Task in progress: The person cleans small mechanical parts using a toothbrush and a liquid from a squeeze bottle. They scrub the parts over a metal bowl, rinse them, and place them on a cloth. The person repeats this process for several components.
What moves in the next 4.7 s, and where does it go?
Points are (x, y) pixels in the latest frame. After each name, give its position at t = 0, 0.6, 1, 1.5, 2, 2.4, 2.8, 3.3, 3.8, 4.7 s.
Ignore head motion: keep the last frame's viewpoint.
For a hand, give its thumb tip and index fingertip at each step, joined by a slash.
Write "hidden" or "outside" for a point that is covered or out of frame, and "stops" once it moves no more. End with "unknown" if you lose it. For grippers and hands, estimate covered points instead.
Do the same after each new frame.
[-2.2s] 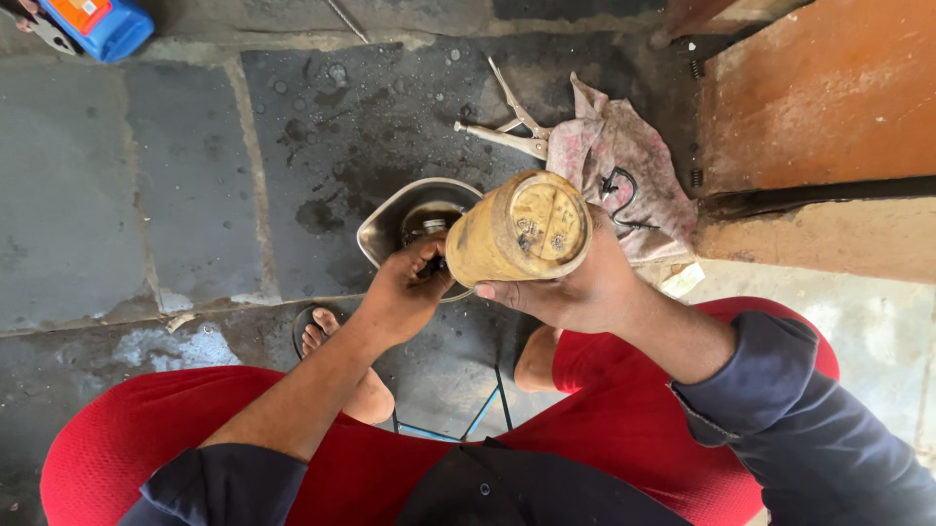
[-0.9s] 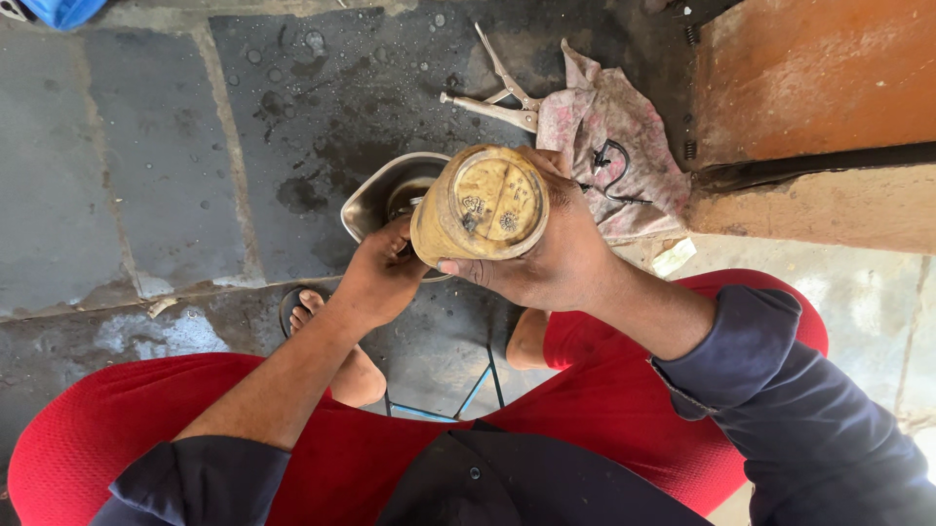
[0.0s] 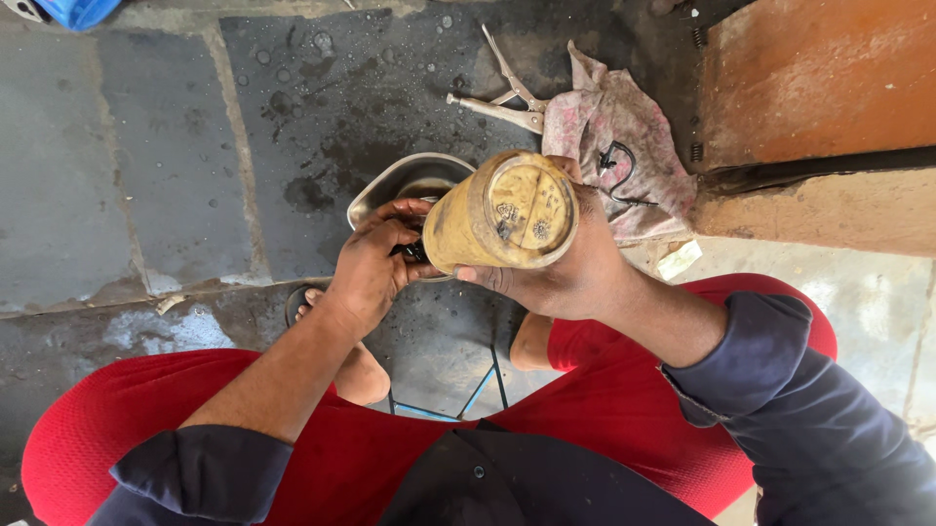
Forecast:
yellow squeeze bottle: (499, 215) (499, 207) (550, 152) (559, 150) (560, 150) (560, 153) (557, 155) (540, 167) (534, 166) (508, 187)
black plastic valve part: (414, 245) (414, 226) (425, 228) (418, 232) (420, 230) (426, 234) (427, 236) (412, 238) (420, 245) (411, 256)
left hand: (406, 230)/(426, 204) (416, 252)/(434, 199) (442, 258)/(433, 192) (440, 260)/(435, 186) (445, 262)/(442, 183) (449, 264)/(450, 181) (450, 266)/(450, 184) (428, 258)/(433, 206) (453, 260)/(462, 224) (457, 250)/(457, 240)
right hand: (465, 285)/(475, 203) (468, 269)/(476, 192) (527, 205)/(548, 117) (547, 177)/(561, 116) (563, 166)/(562, 117) (567, 165)/(563, 128) (565, 172)/(565, 130) (531, 186)/(541, 143) (525, 181)/(530, 158) (518, 178)/(530, 129)

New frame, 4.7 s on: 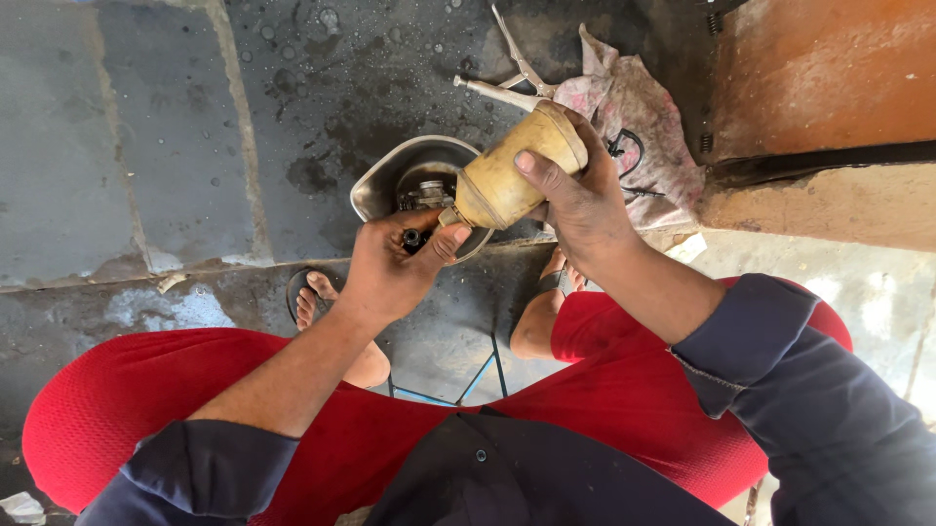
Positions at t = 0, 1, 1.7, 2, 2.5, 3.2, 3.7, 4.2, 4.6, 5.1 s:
yellow squeeze bottle: (516, 169) (531, 192) (528, 201) (528, 212) (528, 214) (546, 192) (546, 205) (532, 217) (532, 208) (555, 219)
black plastic valve part: (415, 238) (416, 226) (420, 227) (423, 234) (425, 237) (432, 250) (434, 251) (434, 254) (433, 249) (440, 232)
left hand: (462, 233)/(462, 223) (368, 162)/(435, 195) (360, 163)/(448, 196) (368, 174)/(448, 205) (371, 174)/(453, 201) (399, 170)/(476, 212) (402, 171)/(479, 209) (406, 181)/(473, 215) (418, 182)/(468, 216) (455, 235)/(461, 221)
right hand: (526, 160)/(540, 111) (522, 243)/(577, 129) (519, 254)/(568, 139) (514, 264)/(566, 152) (513, 265)/(564, 157) (534, 229)/(589, 110) (529, 253)/(587, 132) (509, 276)/(573, 149) (508, 262)/(572, 141) (514, 268)/(574, 146)

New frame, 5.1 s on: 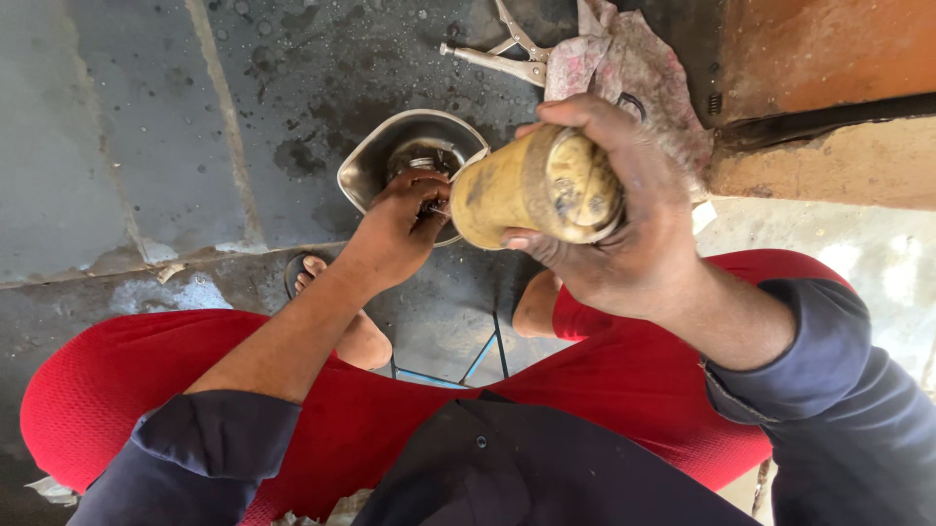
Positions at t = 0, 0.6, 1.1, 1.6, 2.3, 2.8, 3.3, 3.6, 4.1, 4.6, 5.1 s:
yellow squeeze bottle: (534, 188) (543, 178) (653, 155) (671, 167) (570, 187) (570, 189) (639, 114) (685, 91) (776, 81) (534, 124) (519, 107)
black plastic valve part: (429, 209) (423, 209) (430, 175) (421, 167) (435, 187) (437, 188) (414, 199) (412, 201) (433, 155) (384, 196) (306, 185)
left hand: (444, 212)/(451, 197) (431, 159)/(434, 193) (415, 153)/(432, 156) (407, 172)/(416, 162) (416, 179)/(429, 173) (417, 178)/(431, 175) (406, 181)/(416, 172) (396, 202)/(405, 185) (415, 155)/(433, 141) (353, 233)/(395, 176) (282, 188)/(317, 169)
right hand: (495, 244)/(550, 105) (475, 216)/(521, 104) (522, 191)/(589, 87) (523, 209)/(600, 101) (498, 220)/(565, 120) (499, 220)/(563, 126) (576, 115)/(643, 43) (661, 61)/(661, 37) (772, 55)/(715, 41) (497, 108)/(515, 124) (407, 60)/(405, 67)

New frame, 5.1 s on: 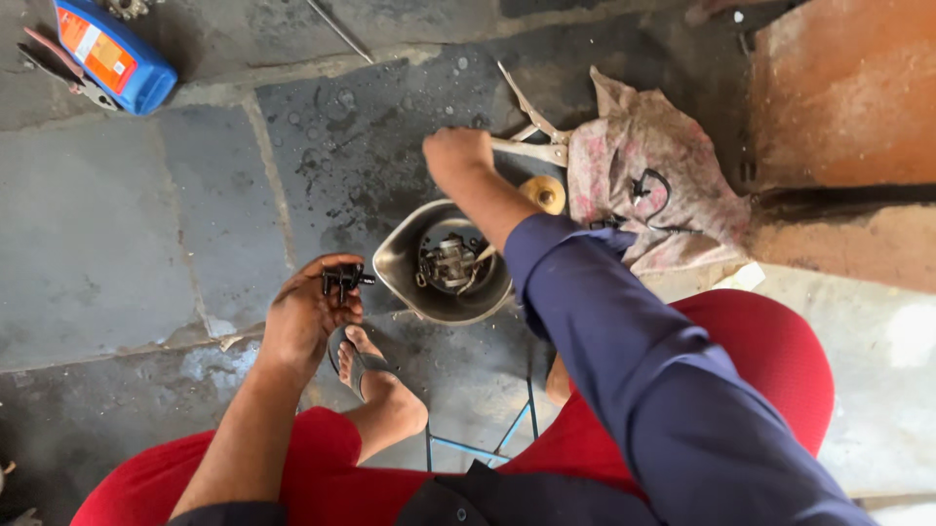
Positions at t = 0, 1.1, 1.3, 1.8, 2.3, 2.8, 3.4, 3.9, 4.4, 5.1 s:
black plastic valve part: (345, 279) (322, 289) (335, 286) (360, 289) (485, 241) (623, 173) (615, 182) stops
metal carburetor body: (450, 262) (450, 262) (450, 262) (450, 262) (450, 262) (450, 262) (462, 247) (399, 232) (391, 240) (435, 246)
white toothbrush: (483, 257) (483, 257) (483, 257) (483, 257) (483, 257) (483, 257) (483, 257) (483, 257) (427, 277) hidden
left hand: (324, 281)/(355, 261) (336, 275)/(331, 252) (347, 288)/(338, 249) (349, 292)/(352, 249) (430, 291)/(416, 256) (435, 294)/(433, 270) (469, 273)/(455, 232) (415, 245)/(387, 212) (406, 249)/(377, 222) (448, 261)/(422, 227)
right hand: (439, 149)/(438, 154) (368, 244)/(360, 239) (379, 249)/(371, 238) (361, 307)/(379, 247) (454, 269)/(462, 217) (598, 190)/(640, 137) (523, 260)/(515, 244) (479, 254)/(466, 231) (428, 246)/(425, 236) (497, 291)/(491, 290)

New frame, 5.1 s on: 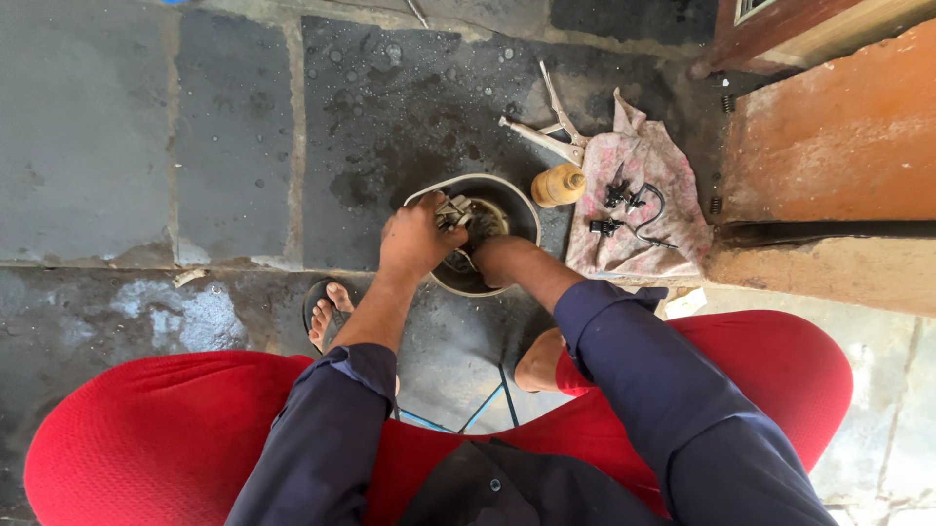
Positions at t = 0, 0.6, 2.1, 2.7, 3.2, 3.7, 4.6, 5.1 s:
yellow squeeze bottle: (557, 186) (557, 186) (557, 186) (557, 186) (557, 186) (557, 186) (627, 147) (693, 111)
bunch of small metal screws and jets: hidden hidden (498, 324) (504, 319) (495, 323) (494, 317) (487, 317) (494, 267)
left hand: (460, 231)/(440, 195) (463, 233)/(443, 198) (420, 271)/(525, 261) (398, 273)/(523, 245) (442, 268)/(517, 258) (466, 265)/(519, 251) (490, 291)/(499, 280) (472, 249)/(505, 235)
right hand: (493, 272)/(483, 272) (512, 302)/(484, 284) (505, 346)/(493, 307) (545, 311)/(532, 283) (528, 327)/(531, 300) (525, 319)/(510, 306) (548, 192)/(546, 162) (687, 147)/(665, 116)

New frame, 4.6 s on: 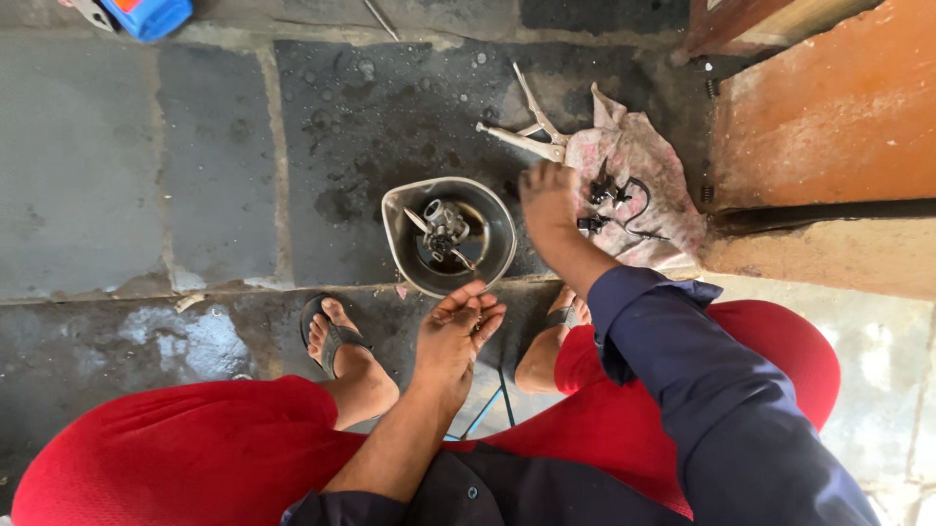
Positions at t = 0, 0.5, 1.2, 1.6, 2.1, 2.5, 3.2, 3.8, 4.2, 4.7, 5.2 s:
yellow squeeze bottle: (601, 143) (652, 107) (574, 278) (590, 290) (603, 294) (602, 284) (530, 227) (538, 217) stops
bunch of small metal screws and jets: (474, 324) (478, 274) (461, 283) (469, 275) (470, 283) (469, 288) hidden hidden hidden hidden (735, 236)
left hand: (475, 299)/(484, 287) (454, 257)/(488, 241) (469, 259)/(474, 250) (453, 258)/(480, 247) (471, 262)/(481, 246) (477, 259)/(488, 249) (459, 252)/(468, 242) (456, 244)/(458, 244) (577, 233)/(584, 232) (603, 239)/(604, 235) (486, 269)/(494, 262)
right hand: (533, 193)/(528, 163) (647, 145)/(627, 113) (533, 317)/(582, 237) (550, 321)/(599, 242) (562, 323)/(612, 247) (558, 324)/(607, 238) (526, 206)/(536, 239) (731, 219)/(752, 189) (773, 213)/(790, 185) (812, 186)/(821, 163) (776, 205)/(781, 180)

